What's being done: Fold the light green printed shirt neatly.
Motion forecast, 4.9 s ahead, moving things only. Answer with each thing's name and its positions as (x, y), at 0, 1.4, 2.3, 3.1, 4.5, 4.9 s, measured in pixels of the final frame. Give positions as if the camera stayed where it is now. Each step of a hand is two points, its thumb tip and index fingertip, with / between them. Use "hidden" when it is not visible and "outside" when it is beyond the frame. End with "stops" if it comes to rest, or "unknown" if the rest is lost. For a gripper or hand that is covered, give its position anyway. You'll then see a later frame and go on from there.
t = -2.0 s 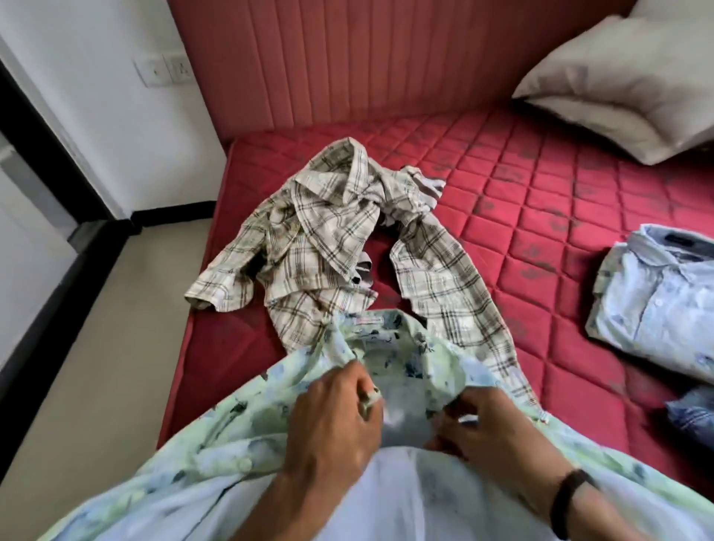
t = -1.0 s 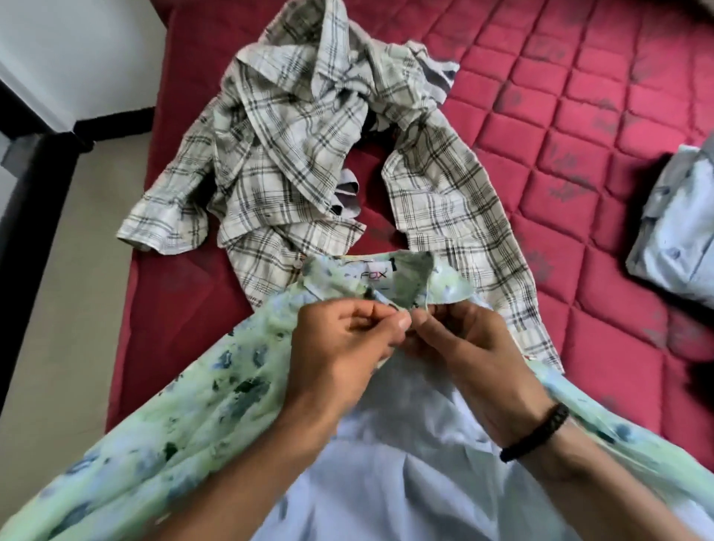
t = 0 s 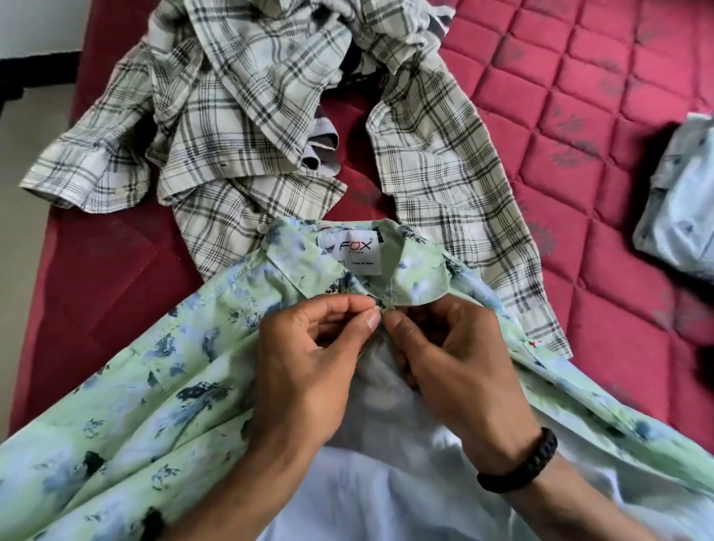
light green floral printed shirt: (379, 463) (369, 477) (360, 480) (351, 477) hidden hidden
left hand: (375, 313)/(372, 296) (378, 311)/(372, 305) (372, 304)/(364, 288) (368, 292)/(371, 281) unknown
right hand: (388, 311)/(393, 341) (372, 327)/(381, 334) (370, 311)/(377, 323) (380, 314)/(385, 311) unknown

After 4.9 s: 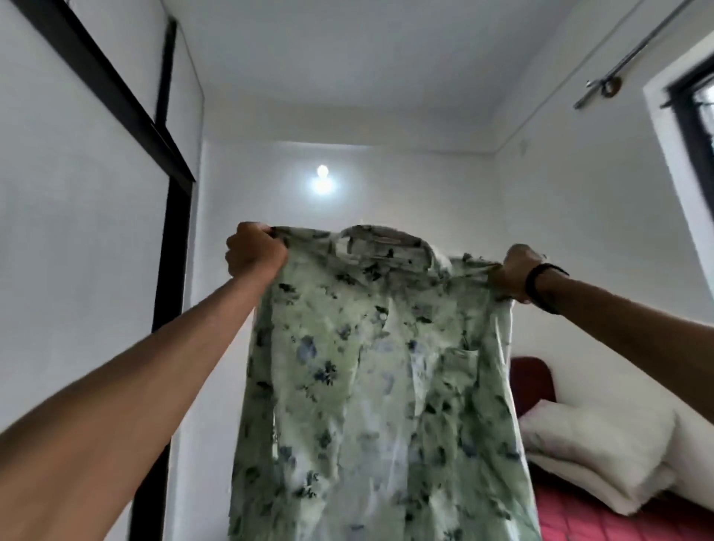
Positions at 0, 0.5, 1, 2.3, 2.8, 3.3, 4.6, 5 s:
light green floral printed shirt: (382, 418) (394, 366) outside outside outside outside outside outside
left hand: (268, 241)/(267, 232) (282, 183)/(285, 134) (395, 457)/(343, 402) outside outside outside outside outside
right hand: (495, 275)/(508, 276) (520, 179)/(524, 146) (466, 418)/(475, 417) outside outside outside outside outside

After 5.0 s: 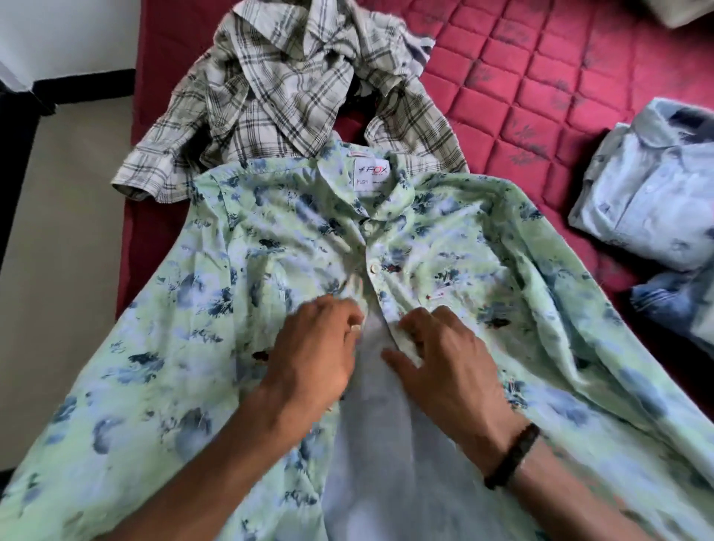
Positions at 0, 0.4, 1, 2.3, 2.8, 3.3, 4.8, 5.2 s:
light green floral printed shirt: (374, 379) (380, 388) (375, 401) (369, 394) (373, 373) (380, 362) (393, 376) (394, 372)
left hand: (361, 321)/(366, 315) (364, 326)/(362, 329) (373, 337)/(372, 332) (374, 331)/(369, 327) (372, 316)/(369, 305) (371, 288)/(353, 279) (394, 369)/(395, 364) (391, 372)/(386, 366)
right hand: (390, 351)/(405, 336) (403, 330)/(407, 345) (379, 342)/(385, 352) (374, 347)/(377, 346) (382, 315)/(380, 322) (382, 336)/(398, 328) (402, 364)/(410, 374) (400, 358)/(394, 375)

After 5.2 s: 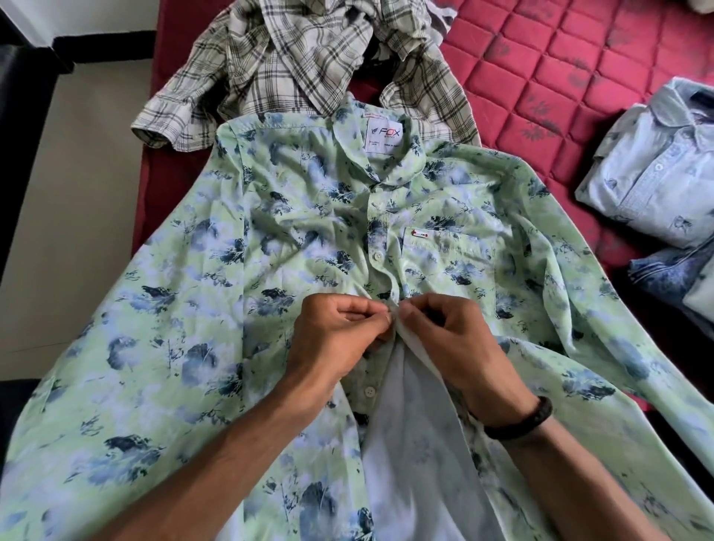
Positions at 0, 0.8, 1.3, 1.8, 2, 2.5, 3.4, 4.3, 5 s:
light green floral printed shirt: (393, 318) (386, 321) (374, 324) (364, 332) (371, 330) (361, 323) (371, 327) (373, 344) (388, 351)
left hand: (390, 318)/(386, 312) (387, 312)/(380, 304) (371, 322)/(369, 316) (373, 315)/(366, 321) (368, 307)/(363, 320) (368, 313)/(359, 300) (365, 321)/(362, 305) (382, 321)/(364, 305) (374, 398)/(368, 393)
right hand: (399, 305)/(393, 320) (390, 323)/(394, 314) (382, 328)/(384, 323) (374, 327)/(374, 330) (375, 324)/(375, 336) (365, 320)/(375, 326) (382, 311)/(382, 329) (375, 379)/(395, 356) (419, 419)/(421, 431)

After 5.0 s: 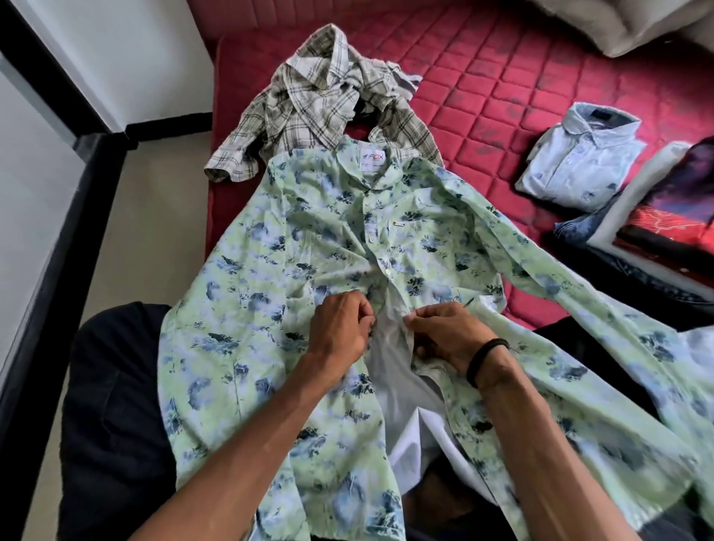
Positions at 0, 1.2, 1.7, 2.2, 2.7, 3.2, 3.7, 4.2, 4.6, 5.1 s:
light green floral printed shirt: (379, 281) (378, 287) (378, 286) (378, 287) (378, 287) (376, 285) (368, 283) (364, 279) (368, 253) (369, 270)
left hand: (373, 316)/(369, 313) (380, 321)/(374, 315) (380, 322)/(378, 315) (379, 327)/(376, 318) (378, 326)/(375, 321) (381, 312)/(382, 318) (373, 317)/(370, 315) (370, 305)/(366, 300) (367, 255)/(362, 246) (359, 314)/(369, 298)
right hand: (403, 322)/(405, 329) (387, 317)/(389, 330) (385, 319)/(387, 326) (388, 323)/(386, 326) (385, 322)/(384, 325) (380, 320)/(386, 324) (370, 323)/(376, 327) (376, 307)/(376, 311) (380, 256)/(377, 258) (386, 316)/(393, 318)

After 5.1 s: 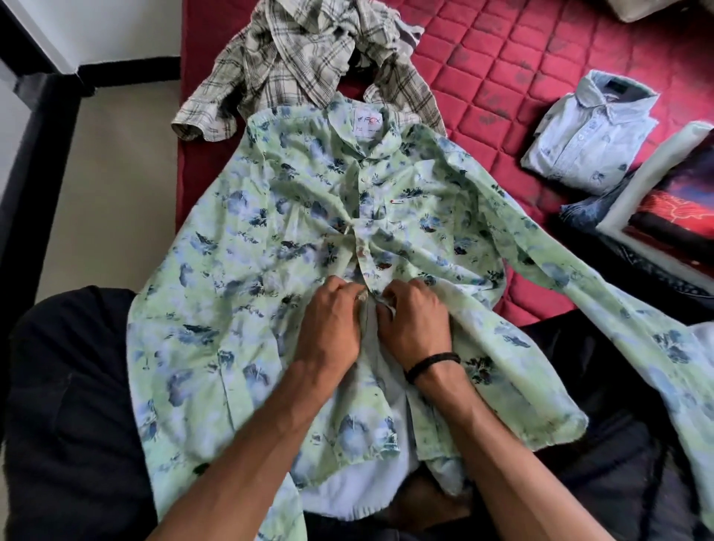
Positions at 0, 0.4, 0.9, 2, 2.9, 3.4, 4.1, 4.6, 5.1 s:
left hand: (352, 300)/(363, 281) (366, 296)/(367, 301) (381, 301)/(376, 293) (385, 305)/(377, 298) (373, 290)/(365, 283) (370, 275)/(362, 268) (361, 321)/(376, 307) (374, 314)/(373, 305) (373, 315)/(371, 316)
right hand: (381, 302)/(389, 304) (397, 299)/(398, 309) (388, 298)/(388, 306) (390, 294)/(385, 304) (372, 298)/(382, 302) (384, 277)/(379, 284) (381, 341)/(396, 333) (395, 307)/(399, 315) (385, 320)/(389, 329)

